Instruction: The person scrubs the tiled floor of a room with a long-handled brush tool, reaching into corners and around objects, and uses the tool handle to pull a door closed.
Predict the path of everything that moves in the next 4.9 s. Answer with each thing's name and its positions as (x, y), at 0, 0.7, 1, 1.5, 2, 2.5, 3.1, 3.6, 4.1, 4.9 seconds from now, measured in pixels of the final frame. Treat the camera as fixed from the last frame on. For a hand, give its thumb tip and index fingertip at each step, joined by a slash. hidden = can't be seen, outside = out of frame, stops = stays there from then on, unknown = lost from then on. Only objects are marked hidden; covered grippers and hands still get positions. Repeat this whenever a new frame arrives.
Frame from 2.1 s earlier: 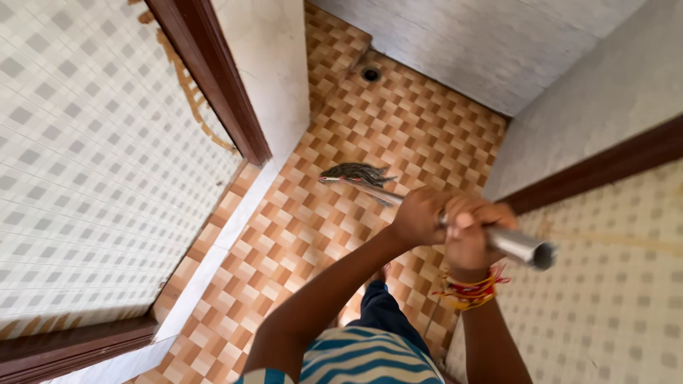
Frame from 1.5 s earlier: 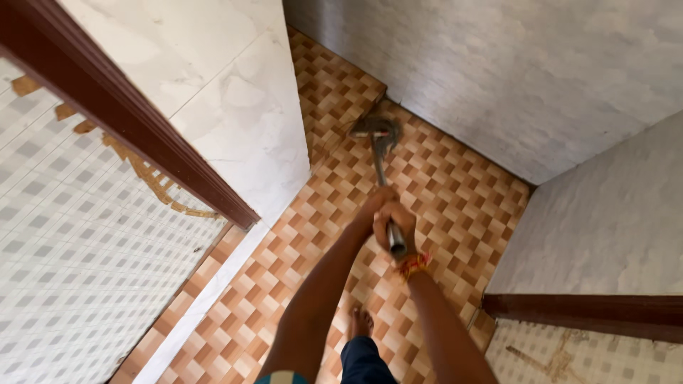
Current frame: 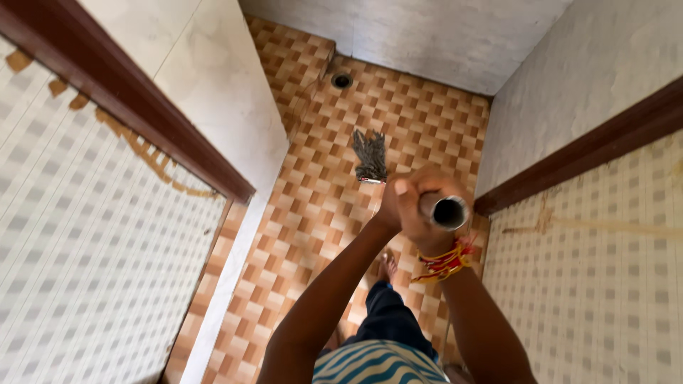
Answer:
string mop with long metal handle: (376, 176) (399, 101) (376, 151) (381, 177) (416, 92) (407, 86) (394, 156) (433, 78) (451, 29) outside
left hand: (436, 194)/(438, 191) (436, 127)/(430, 121) (445, 169)/(437, 154) (462, 188)/(451, 184) (461, 118)/(453, 120) (425, 109)/(424, 114) (441, 167)/(440, 174) (439, 106)/(435, 116) (466, 67)/(459, 67) (469, 7)/(463, 0)
right hand: (404, 180)/(418, 190) (419, 104)/(427, 117) (413, 147)/(424, 162) (446, 166)/(453, 181) (455, 98)/(456, 111) (411, 100)/(421, 110) (419, 155)/(432, 176) (427, 86)/(433, 101) (455, 36)/(462, 46) outside

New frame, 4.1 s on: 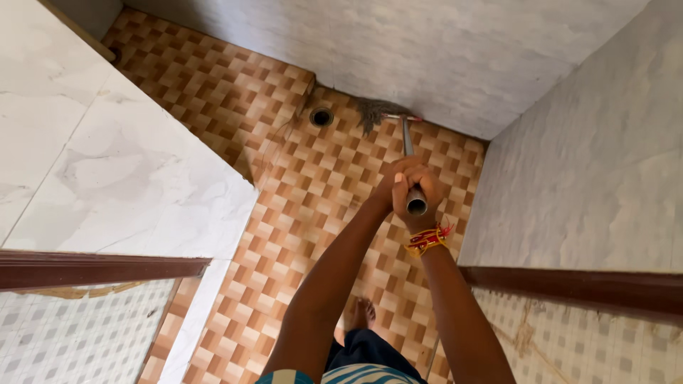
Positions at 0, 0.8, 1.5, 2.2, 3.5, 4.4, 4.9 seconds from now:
string mop with long metal handle: (407, 143) (374, 60) (305, 39) (314, 85) outside outside outside
left hand: (428, 179)/(422, 175) (435, 104)/(429, 94) (378, 80)/(367, 65) (371, 117)/(359, 109) outside outside outside
right hand: (402, 171)/(411, 184) (399, 57)/(405, 72) (324, 22)/(334, 38) (327, 94)/(336, 108) outside unknown

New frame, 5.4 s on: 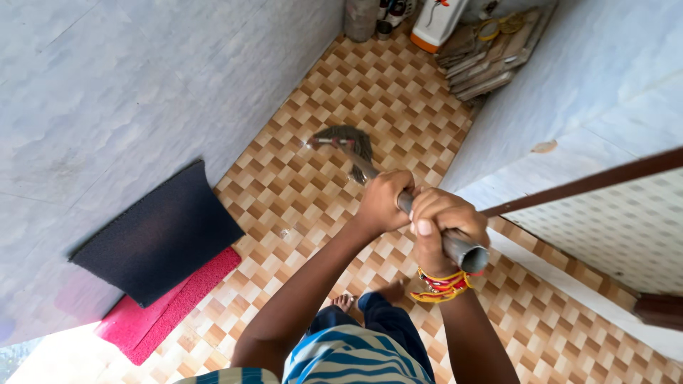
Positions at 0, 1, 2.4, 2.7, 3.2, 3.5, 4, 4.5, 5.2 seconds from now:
string mop with long metal handle: (366, 169) (390, 19) (387, 52) (404, 53) (417, 28) (423, 36) (423, 42) stops
left hand: (420, 197)/(406, 194) (417, 65)/(397, 70) (432, 111)/(421, 104) (417, 99)/(404, 101) (409, 79)/(417, 82) (427, 97)/(426, 98) (429, 82)/(413, 84) (433, 100)/(426, 98) (436, 107)/(433, 97)
right hand: (423, 219)/(436, 223) (397, 35)/(405, 45) (419, 41)/(427, 51) (402, 60)/(412, 73) (402, 37)/(415, 51) (429, 15)/(441, 33) (395, 68)/(406, 71) (410, 39)/(419, 63) (424, 25)/(439, 48)

